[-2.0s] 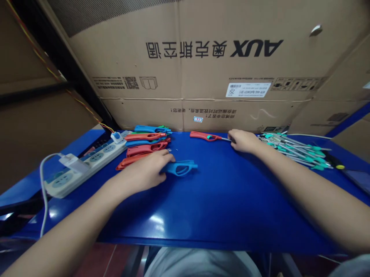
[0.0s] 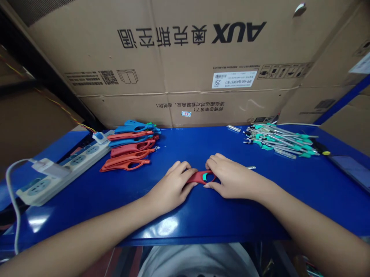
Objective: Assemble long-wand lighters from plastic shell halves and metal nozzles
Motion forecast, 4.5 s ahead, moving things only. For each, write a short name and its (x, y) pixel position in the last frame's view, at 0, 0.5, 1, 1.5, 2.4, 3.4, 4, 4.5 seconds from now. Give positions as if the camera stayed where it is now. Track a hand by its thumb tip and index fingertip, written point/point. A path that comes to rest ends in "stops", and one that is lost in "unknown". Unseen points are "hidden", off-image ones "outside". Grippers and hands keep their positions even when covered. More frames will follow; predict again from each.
red lighter shell: (199, 178) (196, 175) (194, 170) (193, 167) (187, 169) (185, 164) (188, 170) (187, 168)
metal nozzle with green clip: (251, 168) (236, 165) (222, 162) (221, 161) (208, 162) (202, 164) (210, 162) (262, 129)
left hand: (196, 182)/(200, 176) (196, 181)/(199, 173) (196, 175)/(196, 167) (195, 172)/(195, 164) (186, 167)/(188, 167) (194, 172)/(196, 164) (190, 179)/(186, 174) (183, 175)/(195, 162)
right hand: (206, 186)/(210, 178) (201, 184)/(200, 171) (208, 167)/(211, 171) (206, 164)/(210, 171) (209, 163)/(210, 169) (203, 170)/(199, 169) (209, 165)/(209, 165) (264, 134)/(263, 133)

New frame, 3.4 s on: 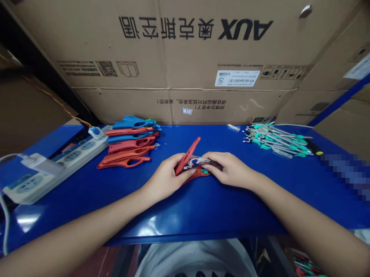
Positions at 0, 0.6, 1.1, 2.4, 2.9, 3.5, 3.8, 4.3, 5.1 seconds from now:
red lighter shell: (188, 162) (190, 168) (189, 165) (181, 174) (133, 105) (150, 119) (159, 119) stops
metal nozzle with green clip: (203, 162) (212, 160) (261, 129) hidden hidden hidden hidden hidden hidden
orange shell half, hollow side: hidden hidden hidden hidden hidden hidden hidden (139, 153) (129, 157)
orange shell half, cover: hidden hidden hidden hidden hidden hidden hidden (139, 156) (129, 160)
left hand: (197, 170)/(198, 161) (192, 177)/(188, 172) (185, 173)/(197, 160) (165, 180)/(175, 174) (128, 113)/(129, 105) (149, 126)/(150, 116) (148, 136)/(148, 123) (153, 155)/(156, 145) (139, 158)/(137, 158)
right hand: (205, 167)/(201, 167) (210, 163)/(210, 163) (263, 133)/(262, 132) (261, 127)/(264, 125) (207, 155)/(205, 153) (208, 153)/(205, 152) (208, 154)/(205, 153) stops

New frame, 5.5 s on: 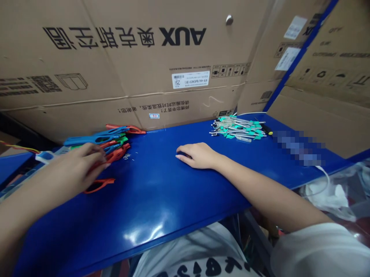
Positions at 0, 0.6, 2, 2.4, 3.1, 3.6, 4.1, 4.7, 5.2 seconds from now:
orange shell half, hollow side: (110, 158) (176, 166) (173, 160) (178, 149) (183, 176) (182, 174) (177, 169) (176, 168) (172, 167)
orange shell half, cover: (110, 160) (176, 168) (173, 163) (181, 162) (178, 160) (166, 157) stops
metal nozzle with green clip and white wire: hidden hidden hidden hidden hidden hidden (229, 125) (218, 126) (198, 141)
left hand: (117, 162)/(115, 164) (180, 177)/(180, 160) (167, 175)/(166, 156) (163, 168)/(164, 155) (166, 178)/(177, 166) (170, 182)/(176, 174) (162, 177)/(172, 170) (161, 175)/(168, 171) (162, 175)/(166, 166)
right hand: (177, 156)/(177, 154) (192, 160)/(187, 160) (185, 166)/(187, 165) (186, 143)/(188, 146) (192, 148)/(209, 150) (236, 134)/(234, 131) (231, 126)/(229, 126) (218, 129)/(219, 130) (192, 145)/(195, 142)

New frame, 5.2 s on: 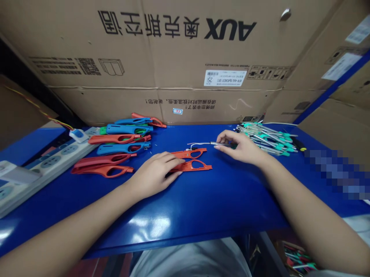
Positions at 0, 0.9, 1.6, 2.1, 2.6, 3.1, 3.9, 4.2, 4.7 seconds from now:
metal nozzle with green clip and white wire: (223, 144) (215, 167) (216, 169) (215, 168) (214, 166) (215, 166) (215, 170) stops
left hand: (180, 172)/(185, 163) (182, 164)/(185, 163) (185, 167)/(187, 166) (186, 168)/(190, 167) (187, 169)/(191, 167) (186, 170)/(191, 168) (187, 171)/(191, 168) (187, 171)/(191, 168) (187, 177)/(189, 169)
right hand: (216, 147)/(218, 144) (211, 170)/(210, 172) (213, 174)/(213, 172) (213, 172)/(216, 171) (214, 167)/(215, 167) (216, 168)/(217, 168) (219, 168)/(222, 174) (223, 169)/(222, 175) (217, 169)/(220, 172)

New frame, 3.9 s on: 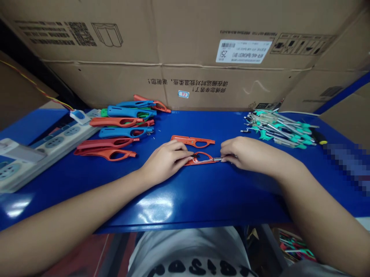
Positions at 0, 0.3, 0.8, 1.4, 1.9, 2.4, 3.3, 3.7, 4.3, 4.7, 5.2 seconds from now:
metal nozzle with green clip and white wire: (220, 159) (220, 160) (220, 159) (226, 158) (232, 156) (227, 158) (216, 161) (216, 161) (218, 160) hidden hidden
left hand: (191, 158)/(195, 156) (191, 159)/(196, 156) (191, 165)/(193, 157) (188, 167)/(197, 155) (191, 168)/(199, 158) (190, 169)/(198, 162) (184, 172)/(192, 164) (188, 168)/(191, 166) (189, 169)/(196, 162) (188, 169)/(195, 167) (188, 167)/(194, 167)
right hand: (225, 157)/(228, 164) (230, 159)/(228, 165) (223, 158)/(226, 162) (207, 158)/(208, 158) (204, 157)/(206, 161) (208, 158)/(209, 161) (214, 161)/(215, 159) (215, 162)/(219, 164) (211, 165)/(208, 160) (211, 167)/(209, 166) (208, 167)/(209, 164)

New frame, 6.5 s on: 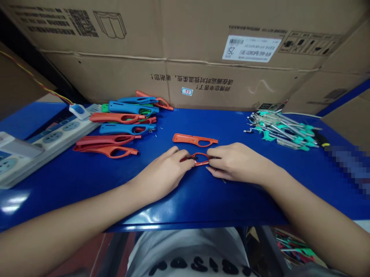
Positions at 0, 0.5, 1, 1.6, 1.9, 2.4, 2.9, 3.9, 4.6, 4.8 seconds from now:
small green trigger: hidden hidden hidden hidden hidden hidden (261, 129) (227, 141) (204, 159) (204, 159)
left hand: (190, 168)/(195, 167) (190, 168)/(196, 166) (191, 167)/(198, 164) (187, 165)/(197, 157) (188, 165)/(197, 156) (189, 167)/(200, 158) (190, 167)/(200, 160) (191, 164)/(198, 157) (192, 167)/(198, 163) (192, 167)/(198, 164)
right hand: (209, 167)/(214, 168) (211, 166)/(212, 165) (212, 155)/(209, 153) (267, 128)/(271, 130) (264, 134)/(268, 135) (264, 132)/(267, 131) (263, 131)/(261, 128) (230, 145)/(237, 147) (213, 159)/(211, 162) (212, 160)/(208, 160)

